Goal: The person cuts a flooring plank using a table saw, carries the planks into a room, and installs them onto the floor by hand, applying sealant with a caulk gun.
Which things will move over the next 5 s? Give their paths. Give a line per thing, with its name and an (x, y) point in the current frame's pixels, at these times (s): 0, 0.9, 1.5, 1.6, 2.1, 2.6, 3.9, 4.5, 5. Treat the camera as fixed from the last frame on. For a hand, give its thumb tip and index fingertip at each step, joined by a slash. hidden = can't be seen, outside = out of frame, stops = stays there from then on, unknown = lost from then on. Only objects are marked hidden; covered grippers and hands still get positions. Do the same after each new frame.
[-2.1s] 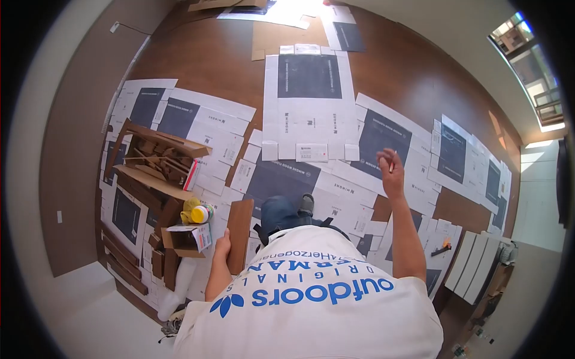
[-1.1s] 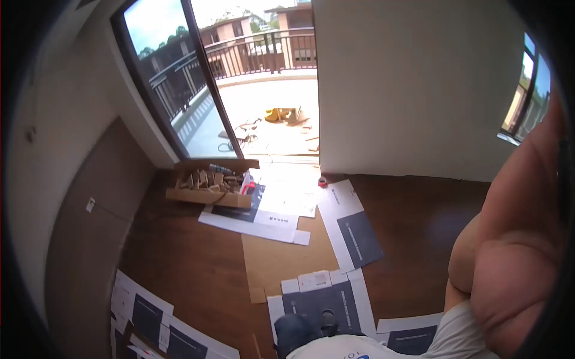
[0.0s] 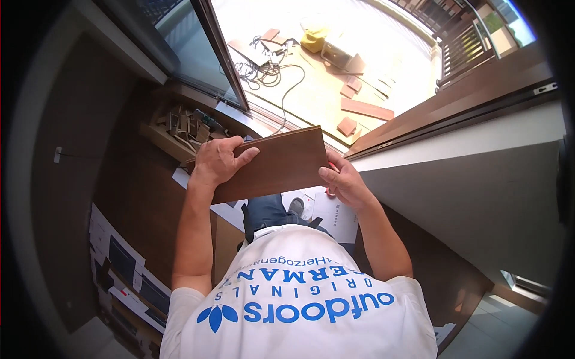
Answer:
short brown flooring plank: (265, 165) outside outside outside (329, 20) (332, 24) stops
red pencil: (333, 167) (349, 46) (365, 43) (357, 37) (375, 36) hidden (369, 45) stops
left hand: (257, 147)/(236, 149) (316, 4)/(315, 4) outside outside (333, 23)/(332, 24) (336, 27)/(335, 29) stops
right hand: (323, 167)/(315, 152) (342, 47)/(343, 47) (361, 40)/(359, 43) (355, 35)/(353, 37) (367, 34)/(370, 36) (361, 34)/(363, 39) (362, 43)/(367, 45) stops

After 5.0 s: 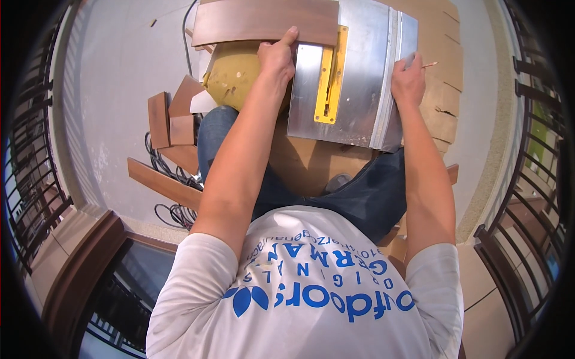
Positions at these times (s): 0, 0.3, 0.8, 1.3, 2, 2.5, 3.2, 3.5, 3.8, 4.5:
short brown flooring plank: (266, 22) (265, 23) (265, 25) (265, 26) (266, 29) (264, 30) (264, 33) (264, 35) (264, 37) (264, 40)
left hand: (295, 28)/(289, 28) (293, 29)/(288, 30) (294, 30)/(287, 31) (294, 32)/(287, 33) (295, 34)/(286, 34) (294, 36)/(284, 37) (294, 40)/(285, 40) (293, 42)/(285, 41) (293, 45)/(286, 42) (294, 52)/(284, 46)

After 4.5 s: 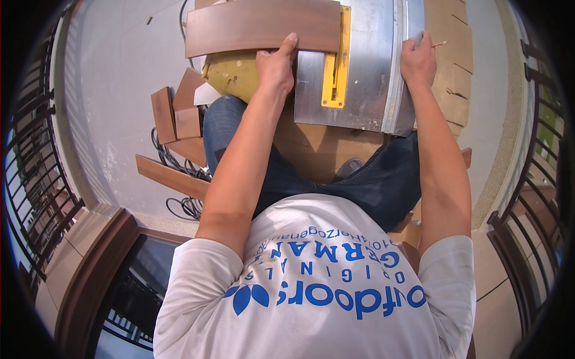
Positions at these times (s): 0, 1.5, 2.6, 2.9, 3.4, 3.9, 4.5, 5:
short brown flooring plank: (264, 26) (262, 40) (263, 50) (263, 52) (263, 55) (263, 56) stops
left hand: (296, 36)/(286, 31) (294, 53)/(286, 45) (294, 64)/(285, 58) (294, 66)/(285, 60) (293, 69)/(285, 62) (292, 70)/(284, 64) stops

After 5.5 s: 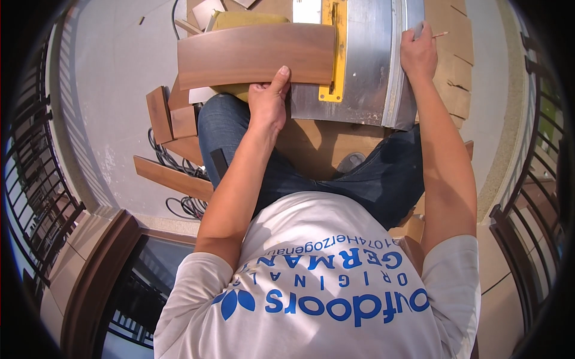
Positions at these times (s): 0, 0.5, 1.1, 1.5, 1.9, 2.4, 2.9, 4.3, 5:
short brown flooring plank: (257, 55) (257, 54) (257, 48) (256, 31) (178, 134) (161, 177) (220, 250) (332, 358) (320, 354)
red pencil: (438, 35) (438, 35) (438, 35) (436, 34) outside outside (430, 244) hidden hidden
left hand: (285, 67)/(279, 62) (286, 67)/(279, 62) (287, 61)/(281, 56) (282, 41)/(278, 37) (205, 157)/(192, 140) (194, 198)/(180, 178) (252, 275)/(231, 253) (441, 312)/(446, 296) (393, 333)/(394, 329)

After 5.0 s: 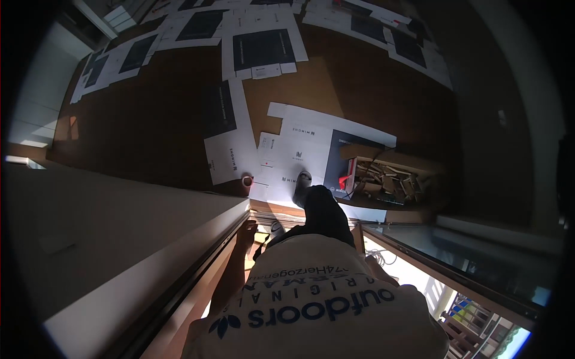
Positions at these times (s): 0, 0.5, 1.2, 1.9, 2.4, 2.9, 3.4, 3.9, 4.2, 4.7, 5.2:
short brown flooring plank: (346, 151) (351, 103) (353, 78) outside hidden hidden outside outside outside outside outside
left hand: (257, 225)/(255, 222) (245, 184)/(244, 182) outside unknown
right hand: (358, 255)/(365, 254) (356, 120)/(363, 123) (354, 85)/(362, 91) outside unknown

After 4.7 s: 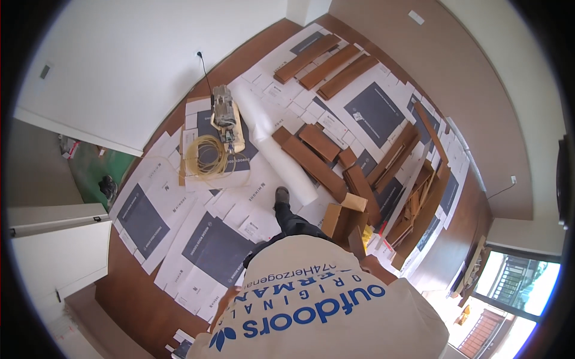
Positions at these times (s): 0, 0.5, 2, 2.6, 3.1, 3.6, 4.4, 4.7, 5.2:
short brown flooring plank: (358, 247) (337, 126) (282, 28) (269, 16) (260, 1) (307, 21) (296, 11) (300, 12) (302, 13)
red pencil: hidden (201, 185) (330, 41) hidden hidden hidden hidden hidden hidden
long brown flooring plank: (349, 77) (349, 77) (349, 77) (349, 77) (349, 77) (349, 77) (355, 74) (364, 83) (362, 89)
left hand: (246, 288)/(245, 286) (205, 183)/(205, 181) (280, 17)/(270, 26) (276, 11)/(265, 18) (274, 2)/(258, 7) (310, 22)/(307, 24) (301, 12)/(300, 14) stops
right hand: (360, 259)/(368, 259) (340, 132)/(349, 134) (320, 37)/(322, 42) (289, 31)/(286, 34) (285, 30)/(281, 33) (321, 68)/(332, 72) (335, 82)/(348, 84) (345, 91)/(356, 92) (337, 92)/(347, 94)

